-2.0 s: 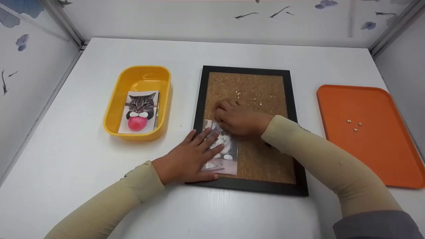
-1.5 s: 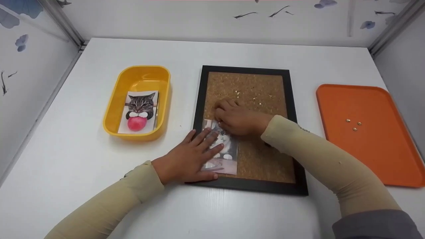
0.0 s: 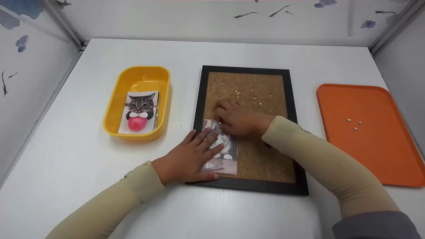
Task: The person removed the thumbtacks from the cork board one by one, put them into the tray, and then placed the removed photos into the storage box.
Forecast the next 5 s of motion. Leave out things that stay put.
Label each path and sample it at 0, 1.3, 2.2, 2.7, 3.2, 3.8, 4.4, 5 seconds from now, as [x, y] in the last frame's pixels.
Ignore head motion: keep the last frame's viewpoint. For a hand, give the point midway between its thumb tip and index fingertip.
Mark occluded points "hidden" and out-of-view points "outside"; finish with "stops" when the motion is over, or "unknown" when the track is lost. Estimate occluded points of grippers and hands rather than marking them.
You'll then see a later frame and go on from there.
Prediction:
right hand: [223, 124] [223, 125] [222, 125] [224, 121] [228, 119] [246, 119] [277, 118] [319, 121]

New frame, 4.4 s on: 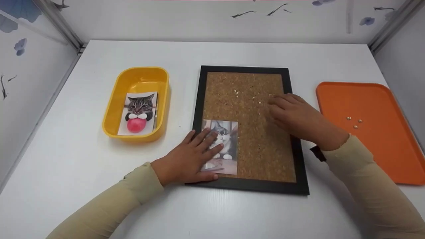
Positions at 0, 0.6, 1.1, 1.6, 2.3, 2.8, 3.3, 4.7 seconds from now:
right hand: [276, 117] [318, 119] [339, 120] [356, 121] [348, 128] [347, 128] [348, 128] [290, 123]

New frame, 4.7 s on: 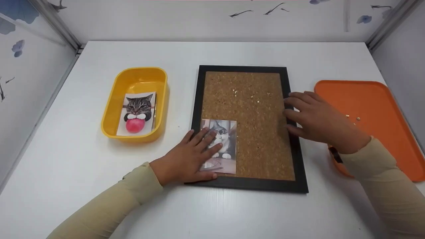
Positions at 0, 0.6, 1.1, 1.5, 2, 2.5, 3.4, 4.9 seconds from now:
right hand: [288, 122] [257, 128] [243, 129] [237, 129] [236, 129] [233, 133] [230, 123] [231, 132]

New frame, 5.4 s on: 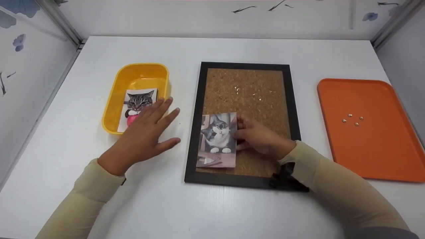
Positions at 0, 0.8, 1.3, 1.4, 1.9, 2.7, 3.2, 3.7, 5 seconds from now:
gray and white cat photo: [218, 140] [218, 140] [218, 140] [217, 140] [217, 140] [218, 139] [219, 136] [217, 131] [189, 112]
left hand: [184, 127] [131, 109] [126, 112] [126, 112] unknown
right hand: [233, 130] [233, 130] [233, 129] [233, 129] [233, 129] [234, 129] [235, 126] [233, 118] [208, 100]

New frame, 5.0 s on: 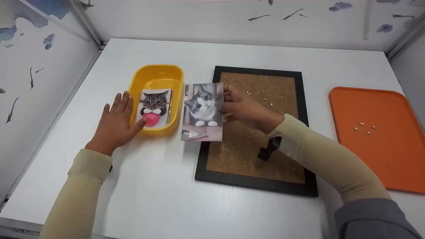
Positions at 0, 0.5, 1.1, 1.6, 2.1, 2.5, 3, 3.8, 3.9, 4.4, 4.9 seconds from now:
gray and white cat photo: [203, 112] [190, 100] [173, 89] [163, 92] [149, 97] [146, 100] [147, 102] [149, 104] [150, 104] [152, 106] [152, 106]
right hand: [221, 101] [208, 91] [190, 82] [176, 83] [161, 86] [158, 91] [157, 92] [156, 96] [157, 97] unknown

